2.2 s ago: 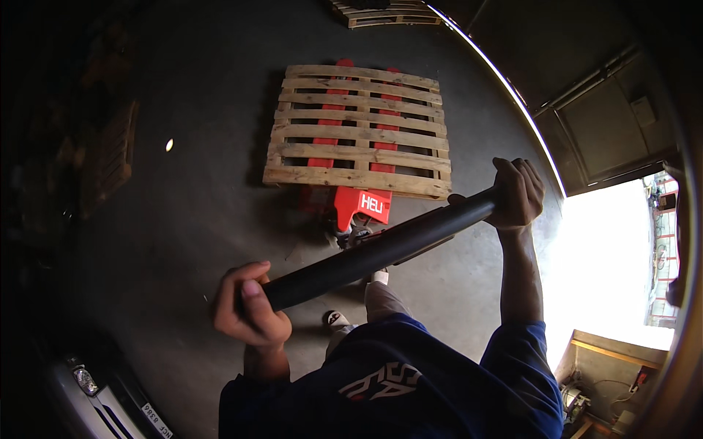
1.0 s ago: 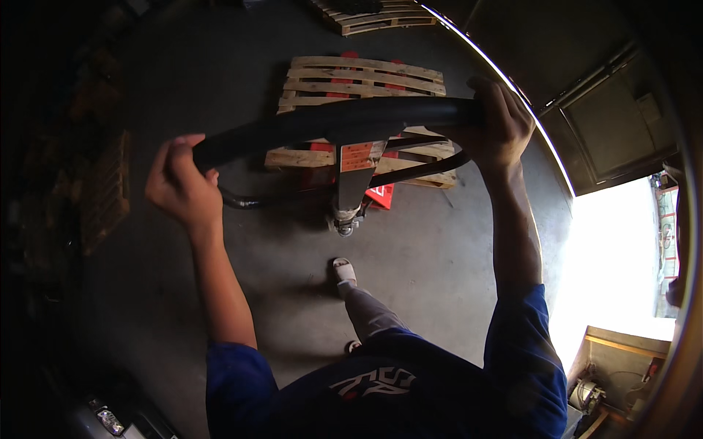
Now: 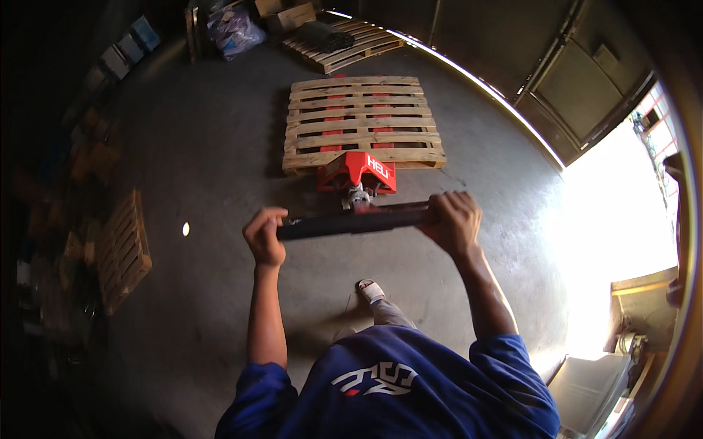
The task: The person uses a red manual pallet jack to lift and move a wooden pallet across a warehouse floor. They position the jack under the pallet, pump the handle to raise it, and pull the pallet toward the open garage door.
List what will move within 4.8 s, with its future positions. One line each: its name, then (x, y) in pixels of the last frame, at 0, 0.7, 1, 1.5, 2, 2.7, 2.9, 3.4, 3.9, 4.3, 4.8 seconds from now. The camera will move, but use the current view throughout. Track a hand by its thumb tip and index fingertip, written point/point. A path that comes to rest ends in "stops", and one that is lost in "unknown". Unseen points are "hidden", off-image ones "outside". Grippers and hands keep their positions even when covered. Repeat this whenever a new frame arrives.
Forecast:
red manual pallet jack: (356, 170) (355, 299) (362, 373) outside outside outside (369, 434) outside outside outside outside
left hand: (271, 216)/(284, 215) (256, 345)/(266, 339) (266, 402)/(276, 395) outside outside (261, 415)/(272, 394) (246, 393)/(259, 373) (246, 404)/(263, 393) (257, 419)/(271, 406) outside outside
right hand: (416, 217)/(434, 207) (391, 360)/(405, 363) (395, 410)/(407, 412) outside outside outside/(435, 423) (416, 430)/(421, 398) (424, 432)/(432, 420) (427, 429)/(434, 417) (494, 350)/(496, 328) (529, 393)/(533, 384)

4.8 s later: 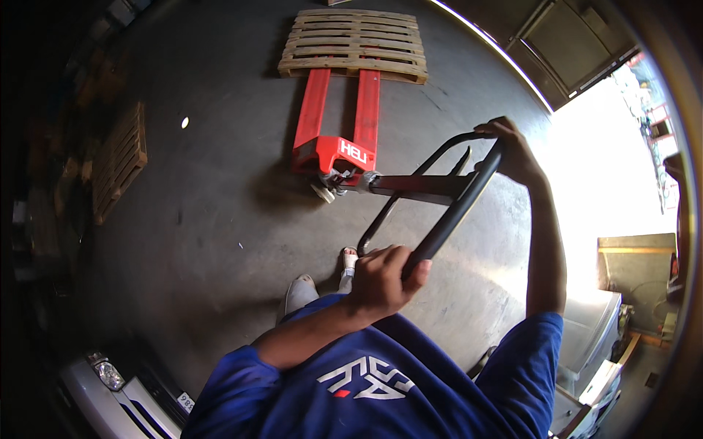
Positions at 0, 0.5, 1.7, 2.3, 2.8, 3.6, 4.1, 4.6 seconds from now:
red manual pallet jack: (334, 154) (324, 220) (303, 122) (260, 82) (266, 89) (303, 152) (268, 163) (278, 182)
left hand: (429, 261)/(405, 265) (319, 301)/(310, 313) (197, 102)/(212, 112) (223, 103)/(228, 109) (205, 124)/(215, 127) (197, 220)/(211, 218) (202, 224)/(217, 226) (229, 320)/(235, 315)
right hand: (481, 161)/(477, 130) (442, 257)/(451, 252) (379, 86)/(365, 66) (404, 73)/(412, 77) (395, 92)/(405, 101) (369, 237)/(389, 219) (370, 247)/(389, 240) (366, 337)/(380, 335)

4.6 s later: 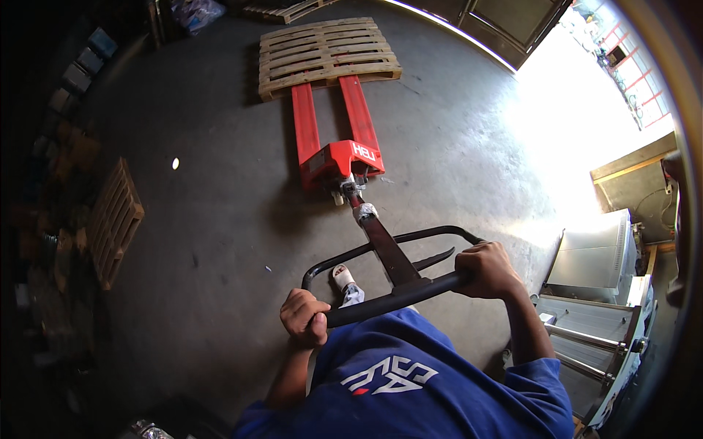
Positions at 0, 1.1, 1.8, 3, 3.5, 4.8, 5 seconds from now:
red manual pallet jack: (342, 159) (354, 178) (353, 174) (349, 170) (355, 171) (355, 201) (348, 193)
left hand: (323, 312)/(325, 307) (370, 361)/(364, 361) (360, 366)/(358, 367) (360, 359)/(358, 355) (359, 355)/(356, 353) (357, 368)/(347, 372) (356, 373)/(348, 379)
right hand: (455, 283)/(468, 275) (428, 349)/(432, 348) (417, 360)/(419, 358) (408, 363)/(410, 363) (402, 360)/(404, 358) (398, 368)/(400, 365) (395, 372)/(398, 371)

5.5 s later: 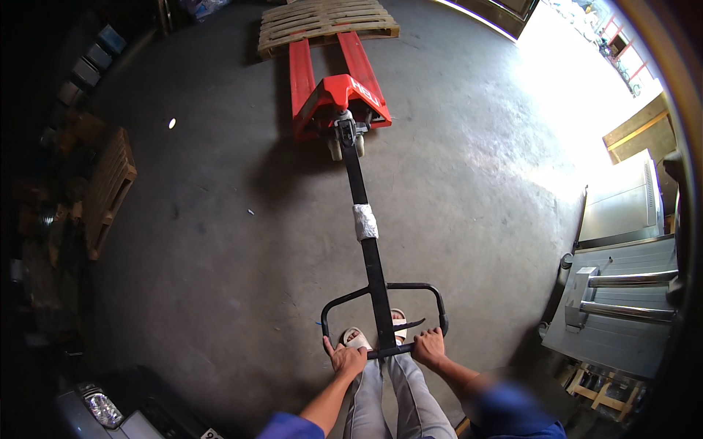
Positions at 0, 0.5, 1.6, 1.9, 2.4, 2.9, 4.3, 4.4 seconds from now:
red manual pallet jack: (339, 97) (337, 98) (333, 101) (332, 101) (332, 97) (323, 98) (332, 113) (333, 112)
left hand: (362, 347)/(352, 356) (358, 344)/(349, 352) (348, 350)/(340, 355) (352, 355)/(348, 362) (354, 358)/(347, 364) (340, 351)/(334, 359) (347, 362)/(342, 367) (348, 365)/(343, 371)
right hand: (416, 347)/(418, 346) (415, 342)/(417, 342) (408, 350)/(410, 349) (414, 353)/(416, 352) (415, 359)/(418, 357) (424, 343)/(429, 344) (418, 355)/(424, 357) (421, 357)/(427, 359)

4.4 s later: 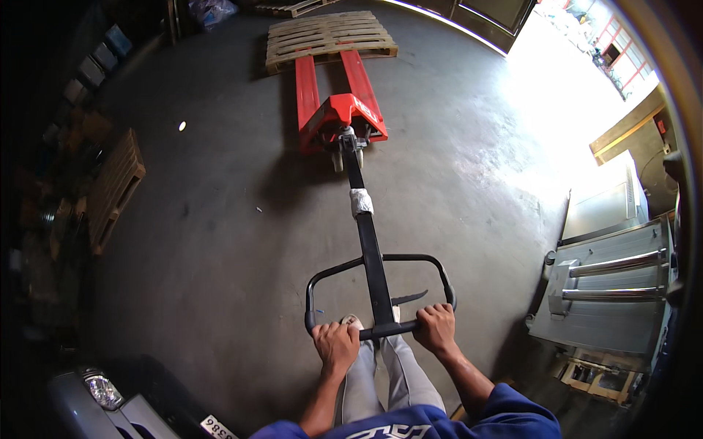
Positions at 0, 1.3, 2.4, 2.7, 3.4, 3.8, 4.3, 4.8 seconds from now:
red manual pallet jack: (343, 113) (324, 132) (331, 149) (334, 150) (345, 170) (342, 149) stops
left hand: (350, 324)/(346, 331) (222, 225)/(226, 230) (213, 175)/(216, 183) (210, 161)/(214, 168) (231, 127)/(232, 135) (239, 82)/(240, 89) (234, 63)/(234, 70) (235, 61)/(235, 67)
right hand: (415, 319)/(419, 320) outside/(469, 26) (517, 67)/(556, 88) (521, 71)/(562, 105) (540, 118)/(560, 138) (307, 83)/(312, 94) (300, 63)/(298, 71) (297, 52)/(294, 60)

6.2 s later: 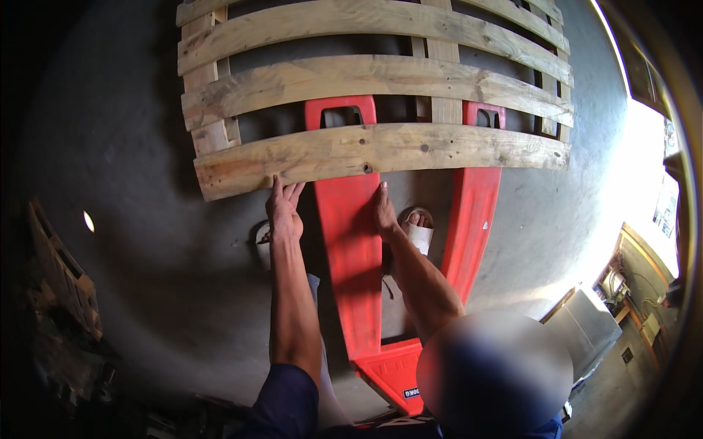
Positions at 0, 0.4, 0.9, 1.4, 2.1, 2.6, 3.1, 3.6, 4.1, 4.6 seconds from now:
red manual pallet jack: (404, 368) (403, 368) (400, 370) (395, 362) (410, 378) (410, 378) outside outside outside outside
light wooden slatted pallet: (379, 68) (382, 71) (401, 68) (390, 60) (419, 12) stops
left hand: (275, 174)/(286, 171) (274, 179)/(284, 175) (270, 179)/(283, 171) (278, 178)/(286, 175) (126, 309)/(137, 291) (194, 390)/(194, 372) (274, 426)/(273, 411) outside outside outside
right hand: (385, 182)/(367, 204) (385, 193)/(368, 214) (379, 193)/(364, 210) (376, 213)/(371, 219) (395, 432)/(387, 429) outside outside outside outside outside

